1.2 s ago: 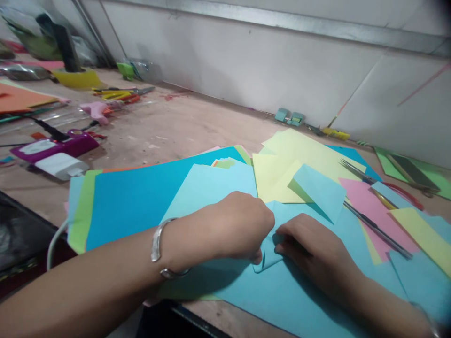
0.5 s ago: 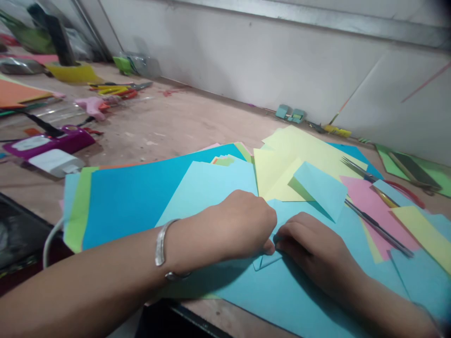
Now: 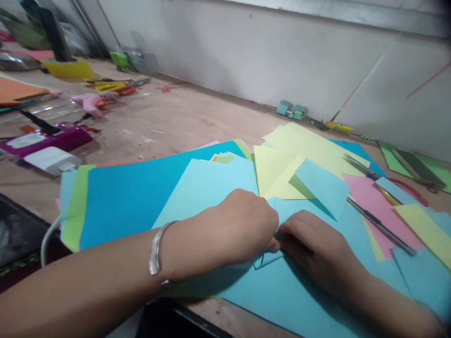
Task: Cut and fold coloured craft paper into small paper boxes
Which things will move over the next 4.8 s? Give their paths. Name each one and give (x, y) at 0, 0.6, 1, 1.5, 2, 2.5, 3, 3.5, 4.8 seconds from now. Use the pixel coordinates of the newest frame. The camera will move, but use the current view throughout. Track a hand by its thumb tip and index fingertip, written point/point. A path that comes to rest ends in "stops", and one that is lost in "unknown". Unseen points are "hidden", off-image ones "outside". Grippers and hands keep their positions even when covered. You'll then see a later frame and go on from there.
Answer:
small light blue folded paper: (277, 237) (275, 237) (275, 237) (275, 238) (273, 238) (284, 233) (283, 229) (285, 231) (276, 238)
left hand: (276, 246)/(250, 238) (273, 261)/(248, 239) (274, 259)/(248, 244) (270, 274)/(245, 247) (267, 271)/(246, 244) (261, 270)/(244, 242) (260, 269)/(243, 242) (287, 257)/(247, 241) (251, 227)/(241, 226)
right hand: (284, 232)/(281, 243) (282, 234)/(282, 243) (283, 233)/(280, 242) (284, 233)/(280, 243) (270, 247)/(279, 239) (307, 240)/(310, 244) (294, 270)/(289, 280) (313, 278)/(309, 289) (317, 231)/(289, 220)

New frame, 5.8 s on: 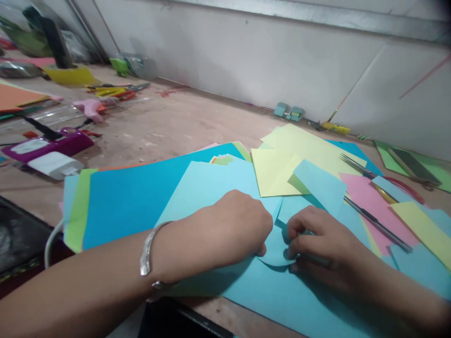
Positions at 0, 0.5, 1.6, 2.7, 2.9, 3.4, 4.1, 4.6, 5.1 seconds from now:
small light blue folded paper: (278, 238) (279, 230) (278, 227) (279, 224) (279, 224) (281, 228) (278, 227) (281, 227) (276, 229)
left hand: (259, 247)/(241, 245) (254, 236)/(241, 247) (272, 244)/(243, 244) (273, 244)/(247, 242) (272, 243)/(245, 241) (270, 240)/(244, 241) (269, 239)/(246, 239) (283, 248)/(249, 238) (256, 258)/(239, 243)
right hand: (293, 250)/(292, 257) (287, 236)/(295, 246) (285, 234)/(292, 244) (283, 234)/(293, 244) (284, 235)/(293, 243) (299, 237)/(298, 237) (291, 240)/(290, 233) (300, 241)/(294, 234) (299, 241)/(292, 236)

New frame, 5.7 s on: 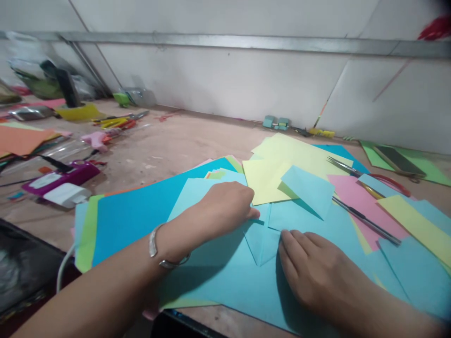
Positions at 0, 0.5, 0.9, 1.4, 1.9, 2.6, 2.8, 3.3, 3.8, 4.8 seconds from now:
small light blue folded paper: (266, 231) (267, 239) (270, 214) (286, 182) (278, 208) (276, 216) (274, 216) (271, 216) (284, 198) (297, 191)
left hand: (255, 213)/(242, 212) (252, 232)/(249, 223) (260, 193)/(265, 195) (279, 192)/(278, 189) (262, 228)/(262, 207) (261, 216)/(257, 222) (262, 216)/(254, 220) (263, 222)/(254, 211) (267, 205)/(260, 204) (293, 194)/(273, 199)
right hand: (291, 254)/(281, 252) (294, 245)/(289, 257) (304, 221)/(286, 213) (316, 206)/(304, 204) unknown

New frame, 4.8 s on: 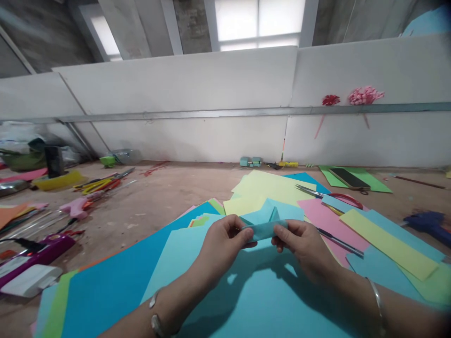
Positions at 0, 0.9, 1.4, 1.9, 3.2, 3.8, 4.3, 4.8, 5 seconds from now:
small light blue folded paper: (263, 226) (265, 220) (263, 227) (260, 229) (261, 234) (261, 238) (267, 225) stops
left hand: (259, 229)/(246, 237) (260, 225)/(246, 221) (263, 230)/(254, 228) (265, 235)/(261, 235) (263, 244)/(262, 233) (268, 246)/(265, 245) (265, 246)/(250, 230) (263, 234)/(249, 241) (261, 233)/(246, 237)
right hand: (271, 224)/(273, 241) (275, 222)/(278, 212) (272, 228)/(273, 231) (270, 230)/(271, 235) (270, 234)/(271, 235) (269, 236)/(272, 242) (274, 225)/(281, 235) stops

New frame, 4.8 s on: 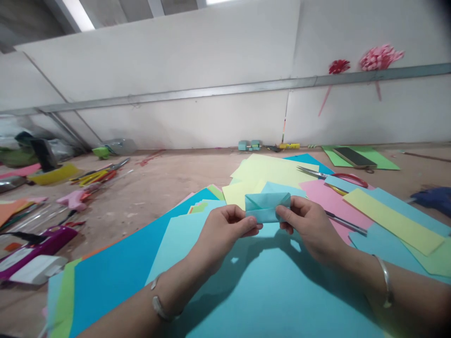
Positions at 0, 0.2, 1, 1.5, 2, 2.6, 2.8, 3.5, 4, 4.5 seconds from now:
small light blue folded paper: (267, 207) (267, 208) (263, 214) (263, 206) (247, 215) (262, 230) (263, 229) (265, 235) (268, 235) (268, 232)
left hand: (263, 218)/(248, 225) (261, 217)/(245, 221) (258, 217)/(253, 219) (251, 203)/(260, 197) (258, 214)/(262, 212) (262, 241)/(271, 242) (265, 239)/(266, 252) (259, 256)/(270, 252) (265, 254)/(277, 253) (270, 260)/(271, 257)
right hand: (274, 206)/(282, 216) (273, 207)/(281, 217) (270, 218)/(271, 218) (275, 210)/(269, 207) (280, 225)/(263, 229) (280, 231)/(269, 237) (277, 230)/(272, 235) (273, 230)/(275, 234) (273, 228)/(279, 231) (277, 208)/(285, 218)

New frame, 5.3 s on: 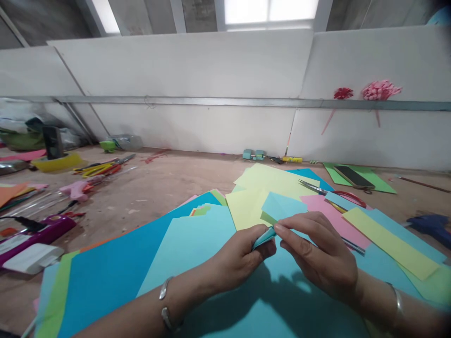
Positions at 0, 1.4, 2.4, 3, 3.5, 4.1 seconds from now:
small light blue folded paper: (265, 238) (271, 239) (271, 240) (265, 214) (261, 218) (272, 233)
left hand: (276, 244)/(275, 252) (272, 236)/(262, 246) (270, 242)/(268, 225) (265, 226)/(254, 216) (266, 227)/(265, 232) (271, 241)/(270, 248)
right hand: (289, 238)/(274, 231) (281, 243)/(280, 242) (279, 235)/(285, 249) (286, 216)/(287, 220) (285, 225)/(278, 226) (285, 231)/(276, 233)

